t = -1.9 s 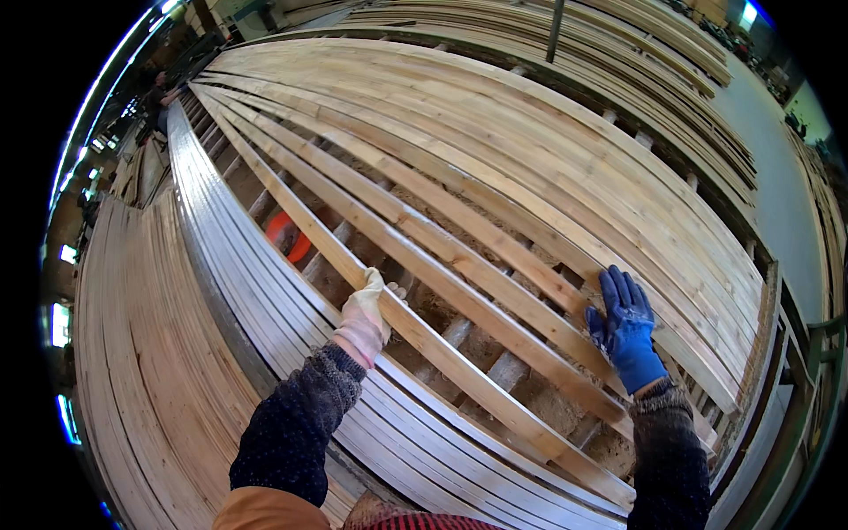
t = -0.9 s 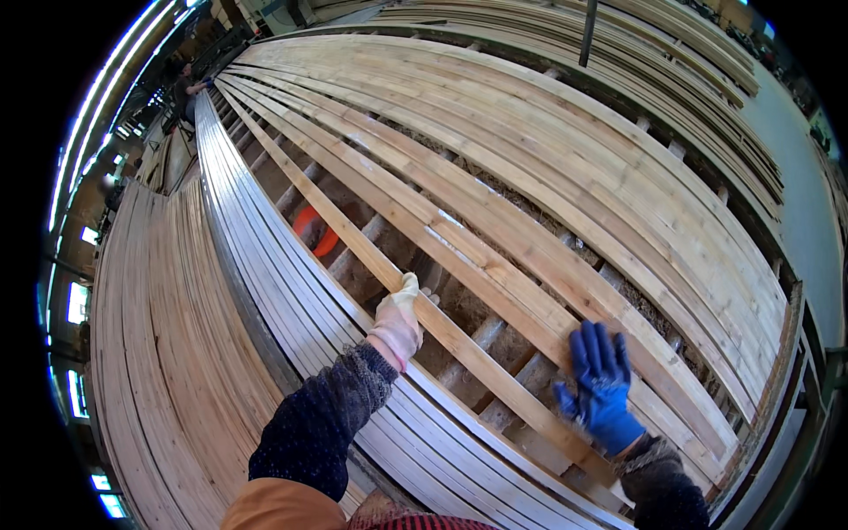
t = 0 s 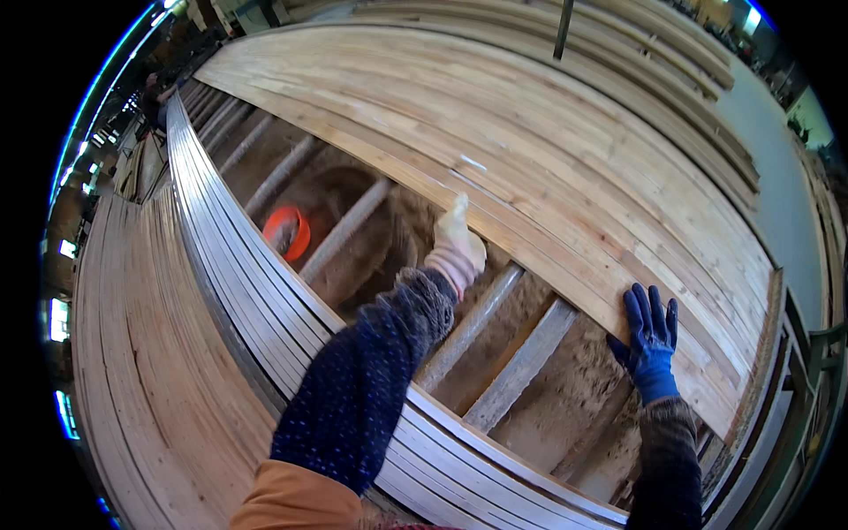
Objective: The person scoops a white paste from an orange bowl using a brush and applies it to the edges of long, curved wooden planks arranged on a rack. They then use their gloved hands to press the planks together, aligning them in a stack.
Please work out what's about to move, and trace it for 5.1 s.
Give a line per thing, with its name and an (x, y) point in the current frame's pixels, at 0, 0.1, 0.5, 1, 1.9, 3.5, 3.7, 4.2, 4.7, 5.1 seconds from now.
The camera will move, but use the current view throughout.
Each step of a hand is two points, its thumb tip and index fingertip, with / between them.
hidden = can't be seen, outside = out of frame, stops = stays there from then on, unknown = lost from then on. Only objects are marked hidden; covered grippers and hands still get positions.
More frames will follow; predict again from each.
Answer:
long wooden plank: (457, 212) (466, 217) (419, 238) (419, 238) hidden hidden hidden hidden hidden hidden
bundle of glue-edged wooden planks: (318, 325) (318, 325) (307, 333) (324, 298) (415, 320) (390, 293) (412, 286) (398, 300) (288, 247) (288, 247)
bundle of glue-edged wooden planks: (285, 358) (285, 358) (285, 358) (285, 358) (285, 358) (285, 358) (285, 358) (285, 358) (279, 359) (271, 326)
left hand: (460, 207)/(478, 218) (465, 207)/(477, 215) (256, 335)/(274, 323) (292, 291)/(310, 280) (367, 285)/(374, 289) (366, 302)/(379, 302) (374, 288)/(391, 290) (367, 324)/(380, 311) (272, 373)/(282, 361) (291, 359)/(295, 346)
right hand: (609, 344)/(627, 300) (614, 329)/(630, 284) (650, 396)/(645, 392) (631, 439)/(623, 427) (630, 378)/(633, 361) (531, 475)/(569, 431) (557, 454)/(602, 413) (589, 434)/(614, 397) (551, 489)/(552, 476) (546, 482)/(554, 462)

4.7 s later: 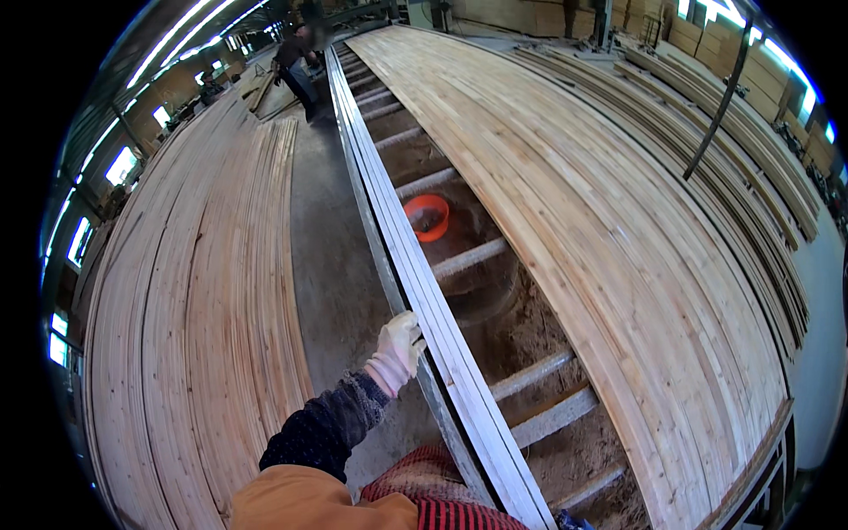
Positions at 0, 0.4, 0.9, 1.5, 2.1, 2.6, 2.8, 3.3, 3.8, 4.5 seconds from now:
bundle of glue-edged wooden planks: (427, 305) (437, 277) (439, 274) (444, 279) (443, 281) (451, 287) (455, 292) (459, 300) (446, 294) (415, 234)
left hand: (416, 313)/(428, 308) (441, 310)/(448, 301) (427, 312)/(433, 304) (424, 314)/(431, 304) (425, 315)/(431, 304) (422, 316)/(428, 306) (416, 325)/(425, 316) (429, 341)/(439, 336) (436, 338)/(445, 325) (459, 341)/(464, 328)
right hand: (577, 502)/(578, 494) (581, 489)/(590, 478) (579, 490)/(591, 476) (580, 495)/(595, 477) (579, 497)/(598, 476) (578, 503)/(601, 480) (579, 507)/(603, 482) (576, 509)/(603, 481) (569, 505)/(598, 473) (555, 490)/(588, 455)

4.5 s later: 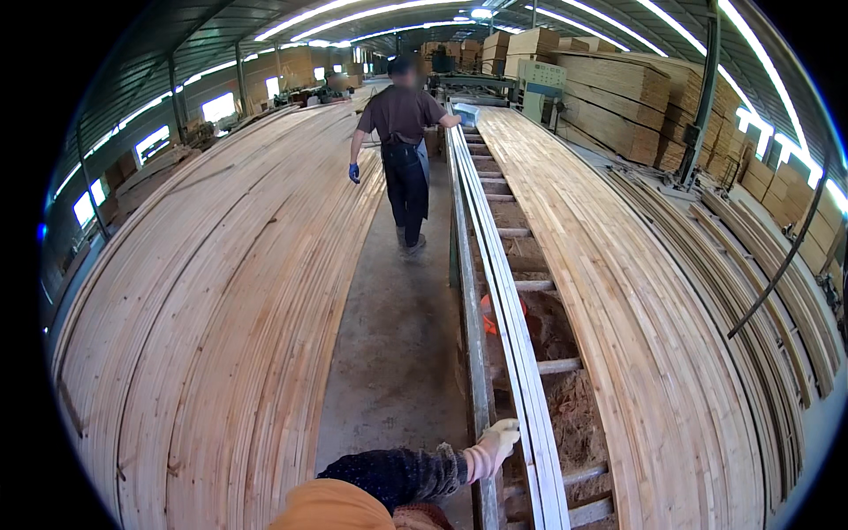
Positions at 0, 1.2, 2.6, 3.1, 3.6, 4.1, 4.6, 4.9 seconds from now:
bundle of glue-edged wooden planks: (514, 331) (512, 320) (514, 323) (514, 325) (514, 323) (520, 326) (531, 337) (546, 350)
left hand: (518, 434)/(522, 424) (514, 407)/(520, 394) (513, 408)/(520, 395) (513, 407)/(519, 394) (510, 405)/(514, 392) (507, 385)/(521, 387) (528, 416)/(531, 421) (541, 403)/(553, 409)

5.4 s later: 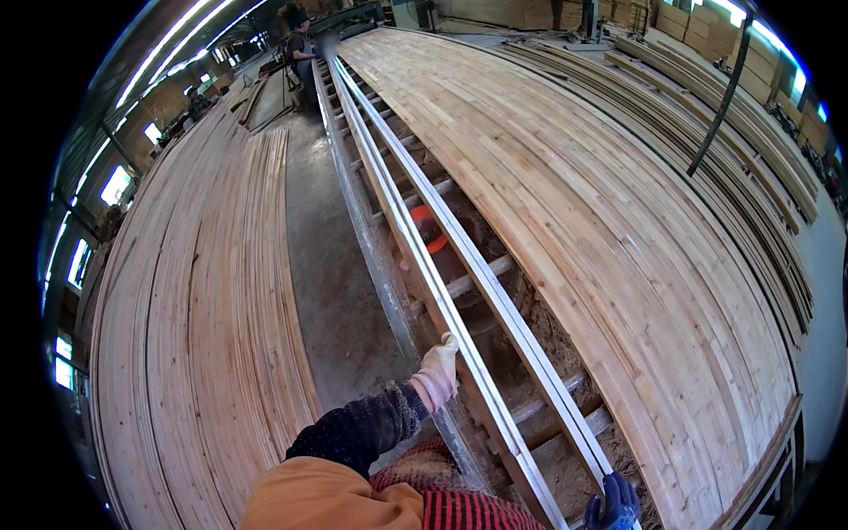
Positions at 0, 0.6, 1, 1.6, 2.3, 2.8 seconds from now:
bundle of glue-edged wooden planks: (457, 298) (464, 309) (485, 337) (507, 348) (511, 328) (517, 341)
left hand: (450, 331)/(468, 339) (457, 336)/(464, 351) (455, 335)/(461, 341) (476, 320)/(480, 327) (488, 320)/(488, 327) (455, 329)/(455, 326)
right hand: (598, 495)/(616, 474) (607, 481)/(622, 460) (579, 500)/(593, 476) (598, 453)/(634, 426) (556, 479)/(602, 453) (566, 445)/(600, 417)

